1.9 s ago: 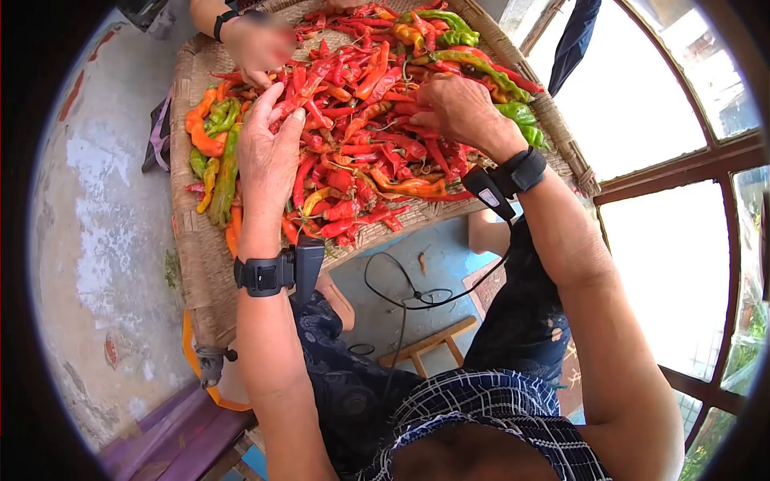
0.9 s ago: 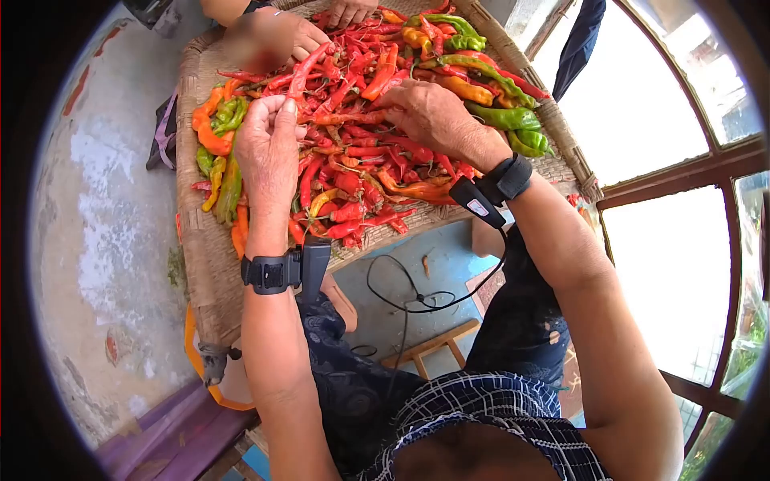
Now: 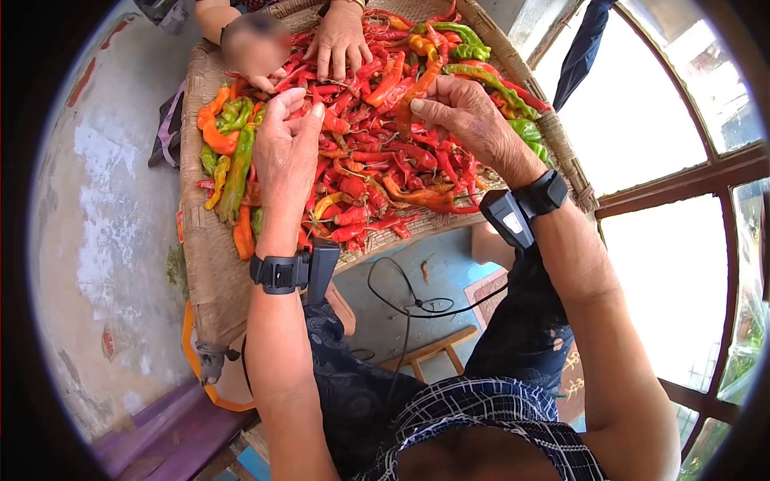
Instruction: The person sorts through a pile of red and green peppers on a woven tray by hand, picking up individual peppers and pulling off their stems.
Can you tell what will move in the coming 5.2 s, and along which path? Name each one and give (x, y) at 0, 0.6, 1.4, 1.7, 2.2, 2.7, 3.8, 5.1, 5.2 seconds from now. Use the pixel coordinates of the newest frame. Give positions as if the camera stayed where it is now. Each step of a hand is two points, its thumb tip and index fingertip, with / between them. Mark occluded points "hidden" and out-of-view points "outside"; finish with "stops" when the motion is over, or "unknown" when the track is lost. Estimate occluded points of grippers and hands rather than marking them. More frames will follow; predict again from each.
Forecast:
long orange-red pepper: (415, 94) (335, 75) (344, 93) hidden hidden hidden hidden hidden hidden
stubby red pepper: hidden hidden (382, 116) (340, 98) hidden hidden hidden hidden hidden
slim red pepper: hidden hidden hidden hidden hidden hidden (391, 139) (378, 105) (344, 92)
left hand: (316, 100)/(304, 92) (343, 109)/(341, 106) (396, 136)/(386, 126) (359, 117)/(360, 125) (328, 117)/(309, 91) (368, 138)/(363, 125) (394, 150)/(390, 131) (388, 137)/(378, 150) (357, 121)/(355, 131)
right hand: (412, 105)/(420, 115) (408, 122)/(403, 109) (397, 98)/(393, 104) (422, 111)/(427, 103) (432, 113)/(438, 108) (421, 118)/(417, 109) (416, 141)/(418, 132) (395, 117)/(395, 114) (402, 114)/(401, 105)

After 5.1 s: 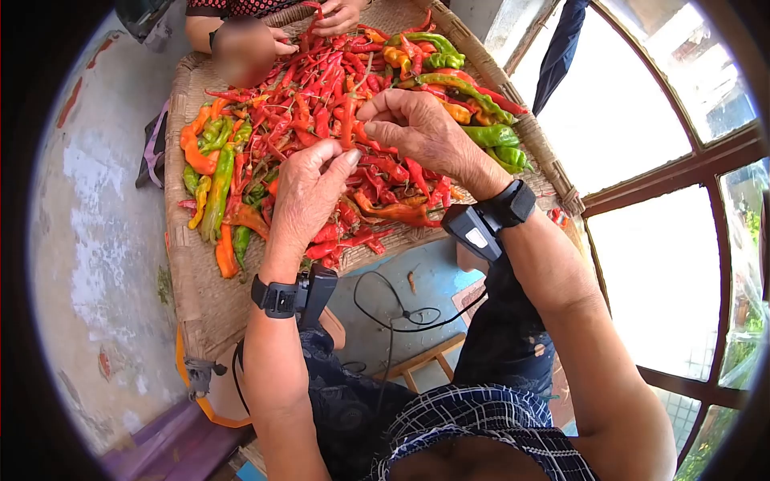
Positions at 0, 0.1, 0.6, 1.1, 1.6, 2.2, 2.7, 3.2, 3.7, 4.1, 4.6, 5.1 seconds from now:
slim red pepper: (348, 121) (314, 110) hidden hidden hidden hidden hidden hidden hidden hidden hidden hidden
red pepper: hidden hidden hidden hidden hidden (372, 146) (293, 100) hidden hidden hidden hidden hidden
red pepper: hidden hidden hidden hidden hidden hidden hidden hidden (375, 149) (303, 102) hidden hidden
long thin red pepper: hidden hidden hidden hidden hidden hidden hidden hidden hidden hidden (378, 130) (326, 110)
left hand: (358, 153)/(351, 166) (328, 139)/(327, 148) (304, 149)/(297, 128) (367, 163)/(361, 148) (267, 123)/(249, 111) (362, 156)/(351, 132) (275, 119)/(271, 106) (293, 134)/(289, 121) (364, 163)/(353, 121) (298, 129)/(293, 118) (331, 146)/(324, 120) (305, 137)/(304, 126)
right hand: (364, 132)/(365, 129) (373, 128)/(373, 118) (362, 131)/(361, 127) (387, 128)/(377, 133) (428, 125)/(429, 116) (396, 145)/(396, 137) (437, 101)/(437, 94) (423, 127)/(424, 124) (410, 154)/(412, 144) (414, 141)/(419, 131) (415, 134)/(417, 130) (409, 113)/(412, 106)

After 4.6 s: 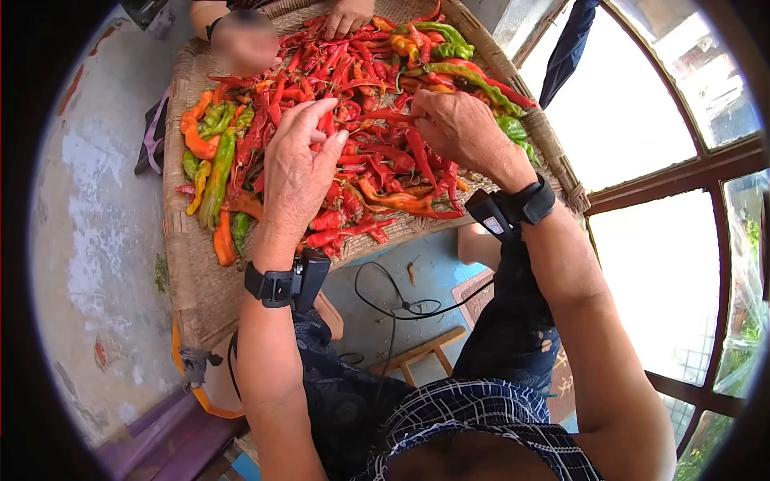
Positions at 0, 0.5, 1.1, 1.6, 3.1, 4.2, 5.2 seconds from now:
long thin red pepper: (384, 117) (331, 95) hidden hidden hidden hidden hidden
tapered orange pepper: hidden hidden hidden (361, 127) (272, 102) stops
orange pepper with green stem: hidden hidden hidden hidden (374, 134) (379, 149) (334, 88)
left hand: (336, 132)/(329, 105) (309, 121)/(308, 111) (336, 133)/(330, 106) (329, 128)/(326, 123) (369, 159)/(362, 122) (394, 158)/(386, 139) (337, 113)/(328, 112)
right hand: (422, 122)/(424, 118) (417, 101)/(420, 94) (411, 125)/(418, 121) (401, 122)/(397, 109) (404, 153)/(404, 145) (411, 141)/(392, 122) (404, 108)/(403, 79)

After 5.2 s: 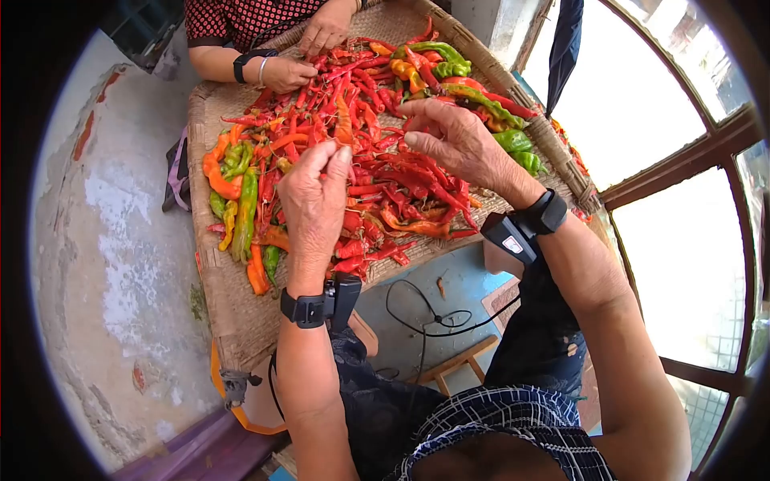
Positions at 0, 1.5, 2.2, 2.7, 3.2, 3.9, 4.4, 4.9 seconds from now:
orange pepper with green stem: (343, 121) (367, 121) (367, 121) (367, 121) (367, 121) (367, 121) hidden hidden
small red pepper: hidden hidden hidden hidden hidden (394, 139) (378, 155) hidden
left hand: (345, 151)/(338, 150) (344, 165)/(339, 146) (281, 147)/(257, 136) (391, 181)/(390, 158) (317, 162)/(296, 137) (396, 177)/(383, 145) (391, 172)/(386, 168) (280, 160)/(266, 146)
right hand: (406, 139)/(402, 110) (432, 152)/(434, 148) (437, 191)/(441, 182) (404, 182)/(402, 175) (410, 137)/(398, 126) (409, 174)/(399, 156) (402, 173)/(381, 146) (445, 175)/(437, 160)

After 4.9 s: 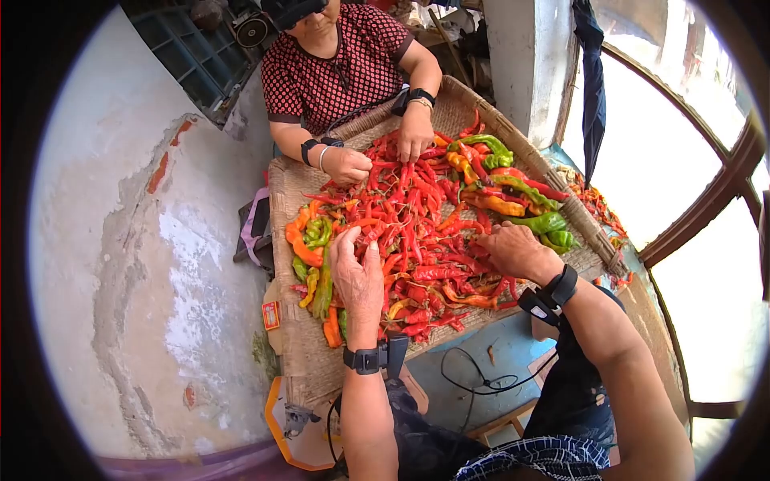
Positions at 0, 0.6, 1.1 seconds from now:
left hand: (364, 242)/(353, 229) (462, 258)/(457, 236) (444, 254)/(445, 245)
right hand: (494, 256)/(488, 243) (478, 243)/(475, 237) (480, 235)/(479, 224)

